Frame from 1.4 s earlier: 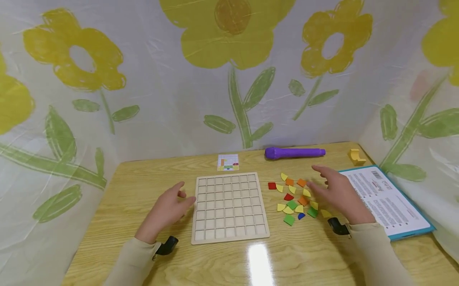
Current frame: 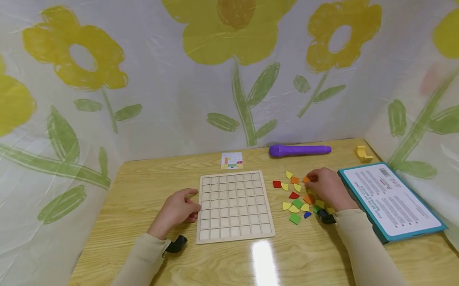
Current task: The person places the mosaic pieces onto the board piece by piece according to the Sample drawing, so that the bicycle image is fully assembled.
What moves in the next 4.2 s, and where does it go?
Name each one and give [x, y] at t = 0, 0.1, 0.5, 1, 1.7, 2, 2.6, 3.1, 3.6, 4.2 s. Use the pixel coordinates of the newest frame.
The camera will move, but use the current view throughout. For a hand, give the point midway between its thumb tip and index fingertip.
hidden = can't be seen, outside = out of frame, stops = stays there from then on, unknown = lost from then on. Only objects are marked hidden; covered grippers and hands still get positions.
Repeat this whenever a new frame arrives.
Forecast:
orange square tile: [306, 180] [306, 180] [306, 180] [296, 177] [233, 179] [219, 189] [214, 194] stops
right hand: [299, 180] [299, 179] [298, 180] [287, 178] [227, 180] [213, 188] [208, 193] [208, 194] [208, 193] [243, 189]

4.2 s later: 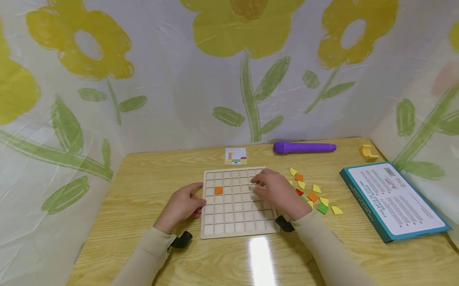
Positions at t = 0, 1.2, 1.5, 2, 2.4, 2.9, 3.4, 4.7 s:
orange square tile: [313, 197] [312, 197] [312, 196] [310, 193] [289, 188] [254, 188] [224, 196] [217, 200]
right hand: [247, 185] [306, 197] [305, 196] [301, 194] [281, 187] [249, 188] [218, 194] [212, 198]

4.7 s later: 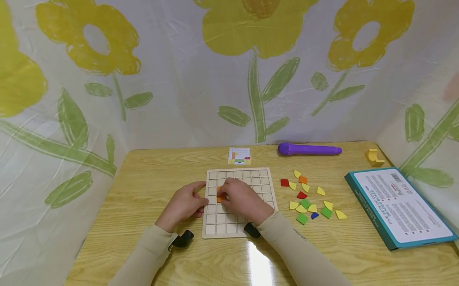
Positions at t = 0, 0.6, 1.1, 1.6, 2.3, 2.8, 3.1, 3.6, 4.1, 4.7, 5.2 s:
orange square tile: [303, 180] [303, 180] [303, 180] [303, 180] [303, 179] [302, 179] [301, 179] [302, 178] [300, 178] [288, 179] [257, 191]
right hand: [215, 198] [231, 188] [280, 178] [293, 176] [295, 177] [295, 177] [294, 177] [293, 178] [292, 178] [279, 179] [250, 191]

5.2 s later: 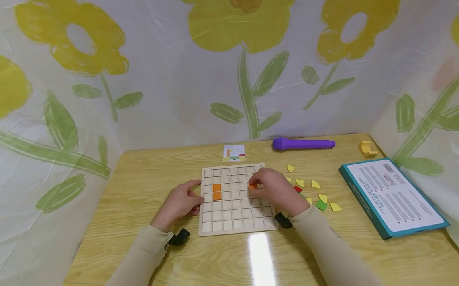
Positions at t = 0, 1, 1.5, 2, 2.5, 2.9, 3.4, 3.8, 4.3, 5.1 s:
orange square tile: [252, 188] [216, 205] stops
right hand: [245, 188] [211, 204] [211, 204] [211, 204] [216, 200] [250, 188] [294, 180] [303, 180] stops

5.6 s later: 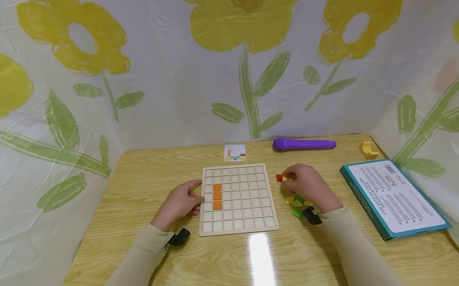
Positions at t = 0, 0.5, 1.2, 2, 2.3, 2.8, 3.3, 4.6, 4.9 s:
yellow quarter-circle tile: [285, 179] [238, 181] [226, 186] stops
right hand: [276, 179] [232, 182] [218, 186] [218, 187] [219, 187] [219, 185] [221, 185] [298, 200] [299, 200]

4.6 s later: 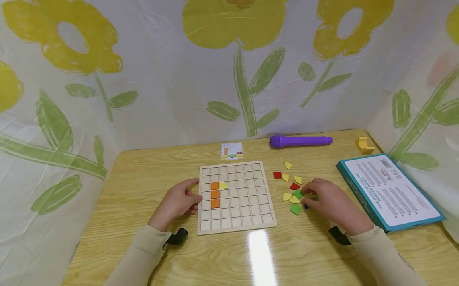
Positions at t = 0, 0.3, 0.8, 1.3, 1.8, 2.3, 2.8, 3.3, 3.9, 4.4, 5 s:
yellow quarter-circle tile: [305, 198] [305, 198] [306, 197] [306, 197] [307, 197] [298, 195] [249, 194] [213, 206] [204, 215] stops
right hand: [295, 197] [296, 196] [299, 197] [299, 197] [299, 197] [291, 195] [245, 195] [210, 206] [203, 212] stops

